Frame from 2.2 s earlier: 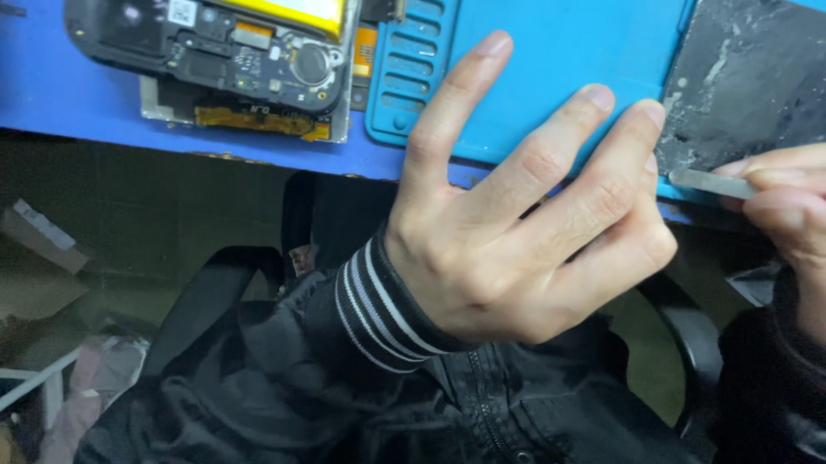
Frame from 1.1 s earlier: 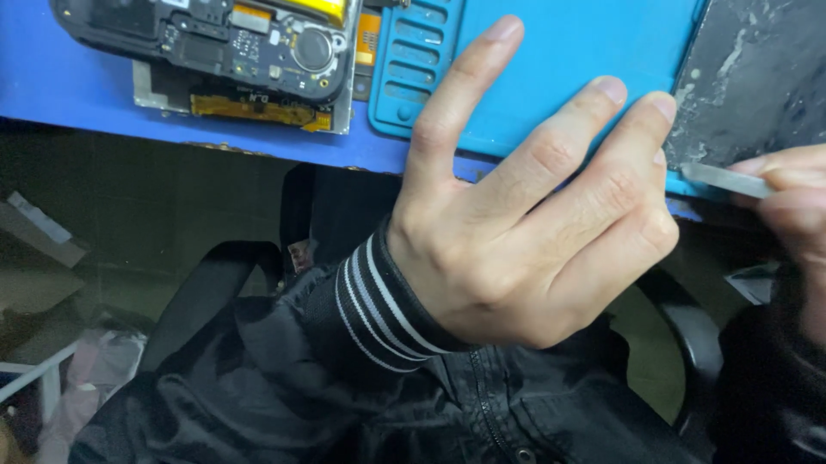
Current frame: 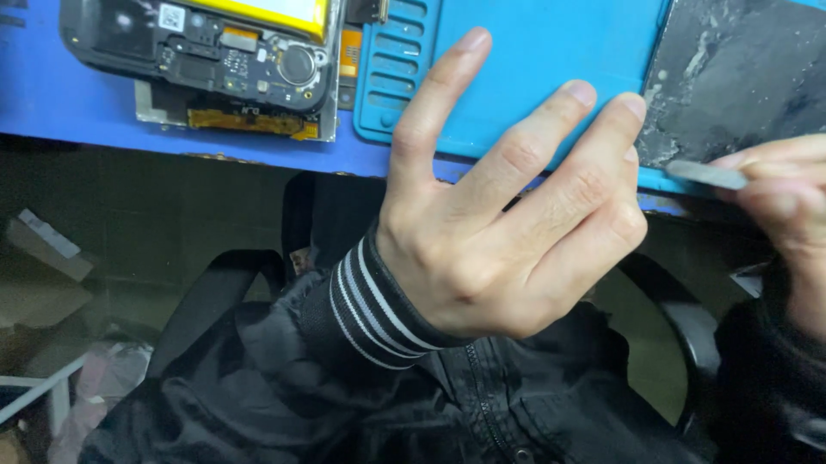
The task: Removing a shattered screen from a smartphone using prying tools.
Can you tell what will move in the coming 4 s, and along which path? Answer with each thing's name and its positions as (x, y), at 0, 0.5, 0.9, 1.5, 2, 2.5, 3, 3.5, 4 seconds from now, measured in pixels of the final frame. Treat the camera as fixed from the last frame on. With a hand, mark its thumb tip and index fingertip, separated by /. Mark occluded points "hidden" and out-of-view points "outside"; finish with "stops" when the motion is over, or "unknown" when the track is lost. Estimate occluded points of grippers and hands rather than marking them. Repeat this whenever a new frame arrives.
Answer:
flat metal scraper tool: (724, 177) (719, 178) (700, 189) (703, 189) (693, 188) (690, 188) (698, 191) (706, 194) (712, 199)
left hand: (631, 142)/(621, 170) (640, 139)/(629, 167) (644, 146)/(645, 155) (644, 155)/(650, 160) (643, 148)/(640, 163) (647, 142)/(638, 162) (651, 144)/(635, 170) (651, 145)/(636, 172) (647, 156)/(624, 180)
right hand: (773, 179)/(749, 187) (766, 188)/(750, 188) (731, 213)/(809, 197) (729, 223)/(818, 191) (720, 221)/(809, 187) (716, 196)/(733, 199) (740, 210)/(799, 185) (753, 205)/(732, 203) (756, 209)/(732, 206)

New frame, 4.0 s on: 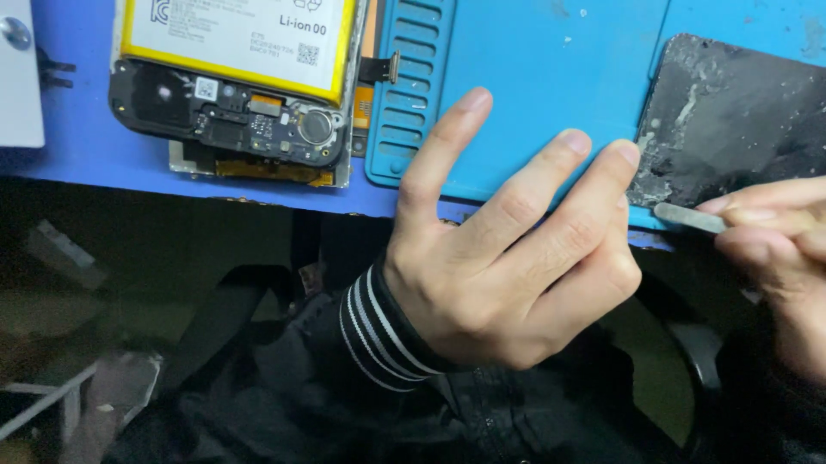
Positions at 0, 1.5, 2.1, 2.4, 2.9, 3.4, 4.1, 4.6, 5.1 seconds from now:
flat metal scraper tool: (707, 222) (708, 215) (722, 216) (725, 212) (717, 217) (719, 222) (742, 218) (736, 230) (730, 242)
left hand: (627, 201)/(607, 222) (637, 199)/(629, 206) (636, 195)/(628, 202) (636, 196)/(631, 204) (639, 193)/(631, 201) (636, 191)/(629, 203) (626, 193)/(625, 206) (619, 188)/(618, 213) (611, 200)/(609, 222)
right hand: (750, 232)/(728, 229) (744, 228)/(730, 231) (769, 226)/(748, 223) (758, 222)/(746, 223) (755, 230)/(734, 222) (750, 234)/(746, 227) (788, 231)/(744, 228) unknown

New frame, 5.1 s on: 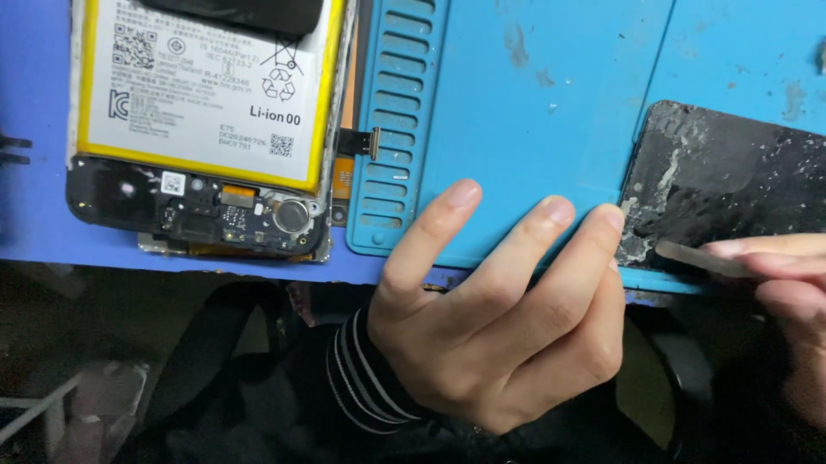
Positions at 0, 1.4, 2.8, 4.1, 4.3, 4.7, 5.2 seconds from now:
flat metal scraper tool: (723, 266) (700, 271) (692, 261) (688, 266) (694, 265) (683, 259) (682, 257)
right hand: (789, 277)/(760, 262) (754, 286)/(733, 273) (744, 281)/(760, 278) (726, 286)/(743, 282) (745, 291)/(758, 286) (726, 293)/(772, 259) (726, 287)/(773, 260)

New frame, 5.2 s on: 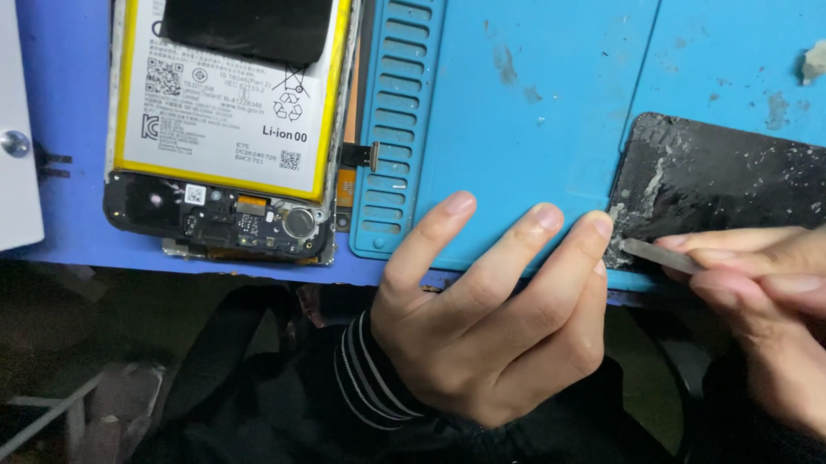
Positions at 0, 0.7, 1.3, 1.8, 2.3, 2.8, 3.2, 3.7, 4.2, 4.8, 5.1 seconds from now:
flat metal scraper tool: (680, 262) (696, 262) (697, 261) (696, 261) (688, 268) (681, 278) (687, 273) (675, 274) (673, 271) (673, 272) (681, 268)
right hand: (724, 291)/(772, 264) (748, 277)/(760, 263) (748, 288)/(774, 278) (745, 285)/(789, 261) (736, 299)/(794, 273) (569, 231)/(613, 208) (735, 288)/(737, 292) (720, 307)/(749, 280) (701, 301)/(731, 282) (707, 316)/(773, 287) (718, 287)/(715, 291)

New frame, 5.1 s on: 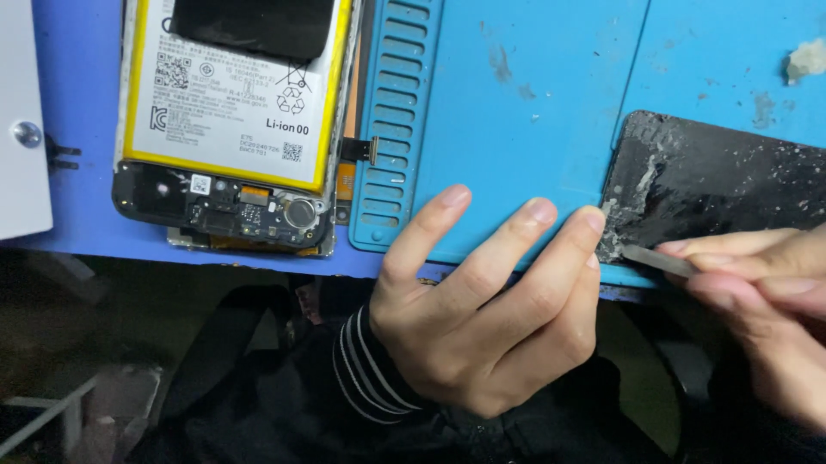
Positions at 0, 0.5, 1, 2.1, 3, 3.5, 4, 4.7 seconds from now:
flat metal scraper tool: (678, 266) (671, 266) (673, 257) (670, 253) (762, 241) (685, 260) (673, 267) (689, 269)
right hand: (713, 284)/(710, 288) (706, 305)/(763, 273) (695, 284)/(707, 268) (698, 274)/(690, 256) (793, 237)/(753, 292) (750, 270)/(747, 258) (744, 276)/(705, 261) (755, 281)/(727, 272)

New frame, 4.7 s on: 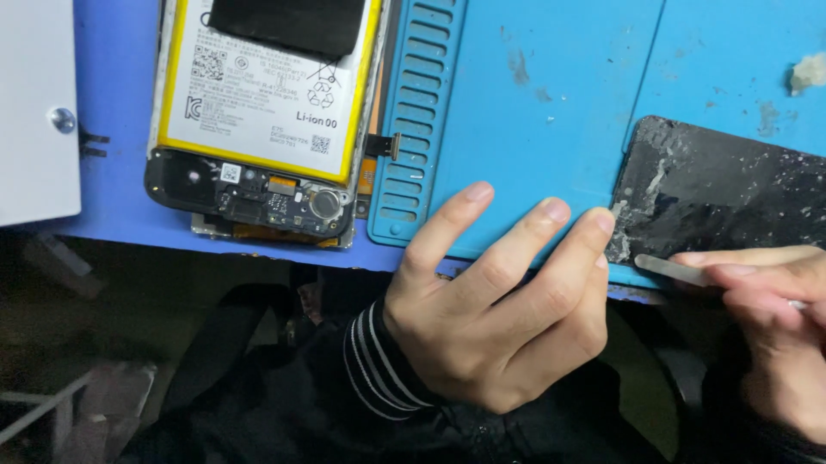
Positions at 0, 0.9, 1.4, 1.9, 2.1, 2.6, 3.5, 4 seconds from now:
flat metal scraper tool: (693, 275) (683, 276) (686, 273) (660, 280) (665, 277) (672, 282) stops
left hand: (598, 260)/(595, 272) (600, 259)/(596, 275) (592, 262)/(588, 274) (585, 262)/(583, 274) (588, 258)/(586, 275) (590, 263)/(582, 278) (592, 260)/(585, 280) (587, 264)/(577, 282)
right hand: (759, 287)/(731, 278) (753, 288)/(717, 282) (748, 287)/(714, 279) (711, 313)/(751, 290) (702, 282)/(683, 283) (705, 301)/(702, 291) (688, 288)/(677, 278) (740, 293)/(711, 292)

